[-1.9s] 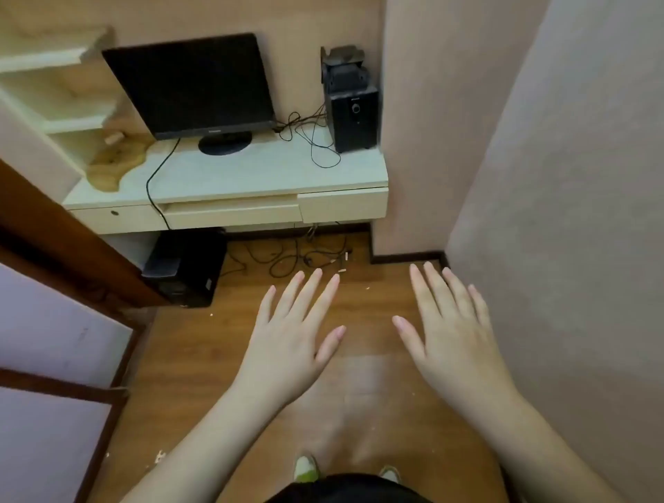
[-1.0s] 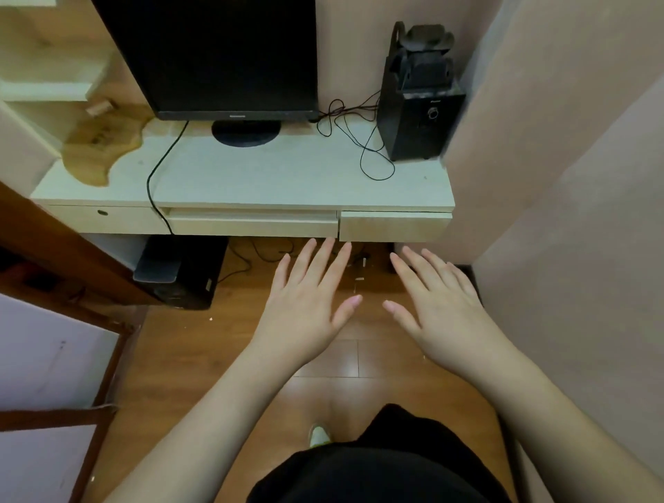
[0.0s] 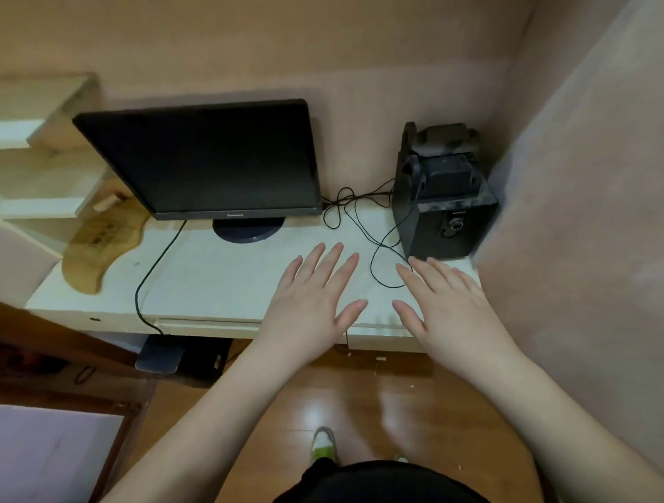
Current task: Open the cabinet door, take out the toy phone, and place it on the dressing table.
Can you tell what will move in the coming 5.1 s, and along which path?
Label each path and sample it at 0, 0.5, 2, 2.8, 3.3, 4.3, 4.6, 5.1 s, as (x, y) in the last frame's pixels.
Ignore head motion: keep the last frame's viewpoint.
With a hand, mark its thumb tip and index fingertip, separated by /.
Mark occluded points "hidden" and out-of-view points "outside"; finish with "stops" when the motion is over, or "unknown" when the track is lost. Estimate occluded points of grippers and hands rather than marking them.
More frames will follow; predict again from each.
left hand: (364, 297)/(355, 250) (312, 172)/(322, 137) unknown
right hand: (397, 302)/(405, 278) (332, 183)/(342, 154) unknown

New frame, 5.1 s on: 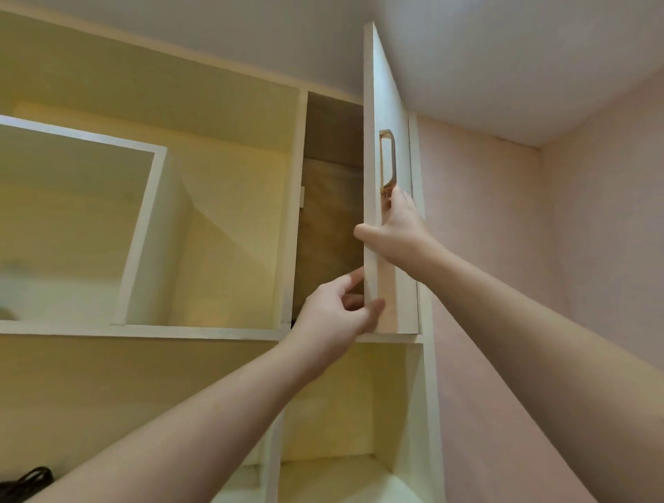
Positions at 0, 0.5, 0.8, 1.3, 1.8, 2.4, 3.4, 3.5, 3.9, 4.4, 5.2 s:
cream cabinet door with metal handle: (389, 194) (439, 192) (452, 199) (456, 204) (471, 222) stops
white and orange toy phone: hidden (358, 327) (358, 327) (358, 327) (358, 327) (358, 327) (358, 327) (358, 327) (370, 328) (366, 322) (353, 300)
left hand: (386, 298)/(371, 263) (461, 302)/(459, 263) (466, 321)/(471, 286) (471, 331)/(471, 294) (371, 338)/(378, 303) (305, 346)/(315, 310) (367, 323)/(358, 308) (374, 326)/(359, 314) (369, 326)/(359, 323) (359, 325)/(363, 297) (339, 315)/(353, 272)
right hand: (354, 223)/(379, 193) (455, 219)/(475, 167) (504, 257)/(500, 231) (515, 290)/(519, 257) (437, 280)/(444, 251) (360, 294)/(354, 272) (386, 316)/(369, 291) (383, 319)/(369, 292) (390, 316)/(373, 289) (399, 311)/(376, 291) (389, 292)/(378, 285)

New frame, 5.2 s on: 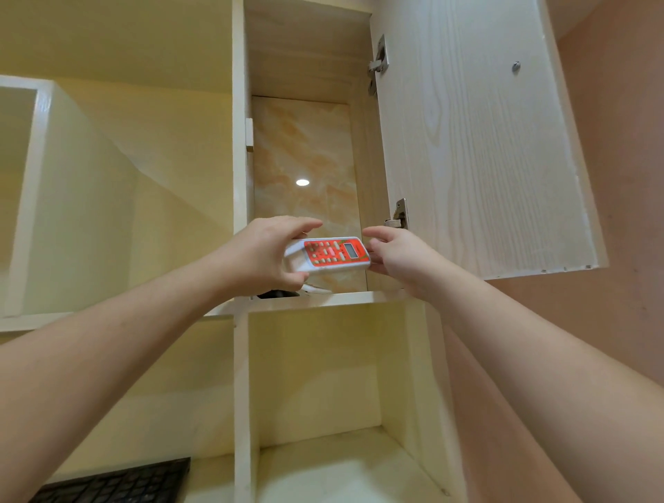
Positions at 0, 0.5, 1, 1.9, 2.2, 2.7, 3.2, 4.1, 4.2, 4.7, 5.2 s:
white and orange toy phone: (328, 254) (317, 270) (289, 368) outside outside hidden hidden hidden hidden hidden hidden
left hand: (307, 274)/(321, 217) (284, 301)/(301, 232) (225, 418)/(240, 352) outside outside unknown
right hand: (376, 241)/(362, 235) (370, 258)/(347, 257) (336, 376)/(318, 364) outside outside unknown

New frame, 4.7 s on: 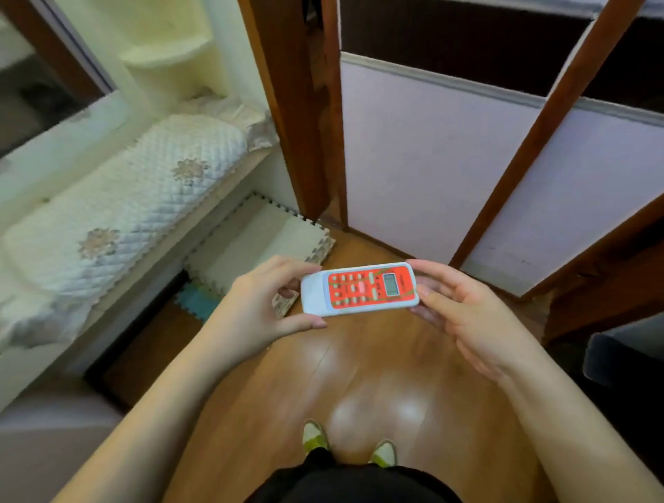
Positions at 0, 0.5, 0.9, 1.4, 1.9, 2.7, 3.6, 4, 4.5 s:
white and orange toy phone: (360, 289) (181, 298) (32, 309) outside (19, 222) outside (6, 220) (38, 227) (42, 229)
left hand: (329, 322)/(325, 270) (138, 340)/(135, 296) outside outside outside outside outside (21, 238)/(9, 231) (29, 238)/(18, 235)
right hand: (416, 287)/(403, 265) (226, 274)/(215, 261) (75, 279)/(70, 269) (38, 260)/(27, 253) (47, 195)/(35, 190) outside (20, 199)/(17, 197) (56, 207)/(52, 208) (50, 208)/(58, 211)

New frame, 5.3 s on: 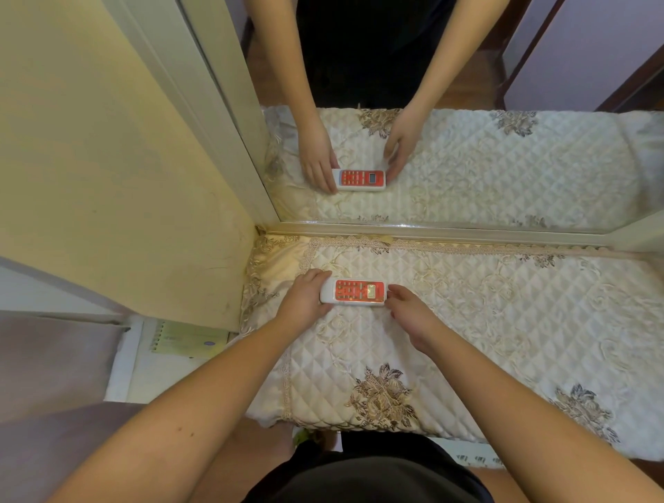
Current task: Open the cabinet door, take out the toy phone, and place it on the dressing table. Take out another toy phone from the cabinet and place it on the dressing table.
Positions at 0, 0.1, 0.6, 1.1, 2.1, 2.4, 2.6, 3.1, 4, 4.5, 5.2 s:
left hand: (333, 305)/(329, 271) (332, 307)/(327, 270) (326, 323)/(318, 291) (300, 365)/(283, 328) outside outside outside unknown
right hand: (383, 297)/(383, 286) (384, 296)/(386, 285) (391, 316)/(380, 306) (333, 344)/(335, 315) outside outside outside outside unknown

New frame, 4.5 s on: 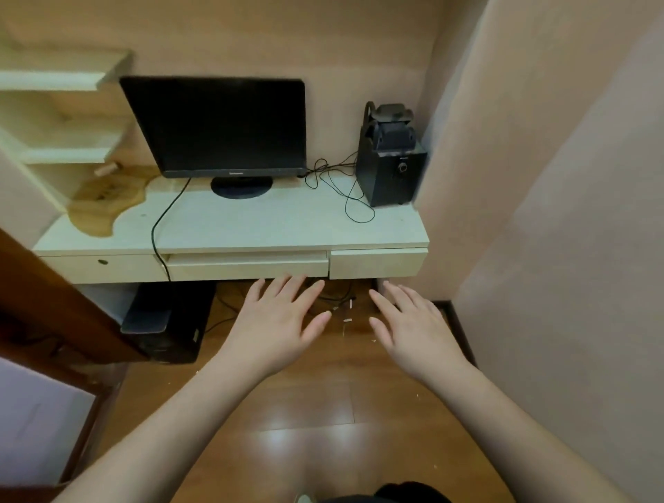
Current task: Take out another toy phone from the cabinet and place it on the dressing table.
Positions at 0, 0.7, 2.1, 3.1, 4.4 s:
left hand: (327, 310)/(322, 276) (393, 150)/(385, 132) outside outside outside
right hand: (373, 318)/(374, 293) (421, 166)/(416, 148) outside outside outside

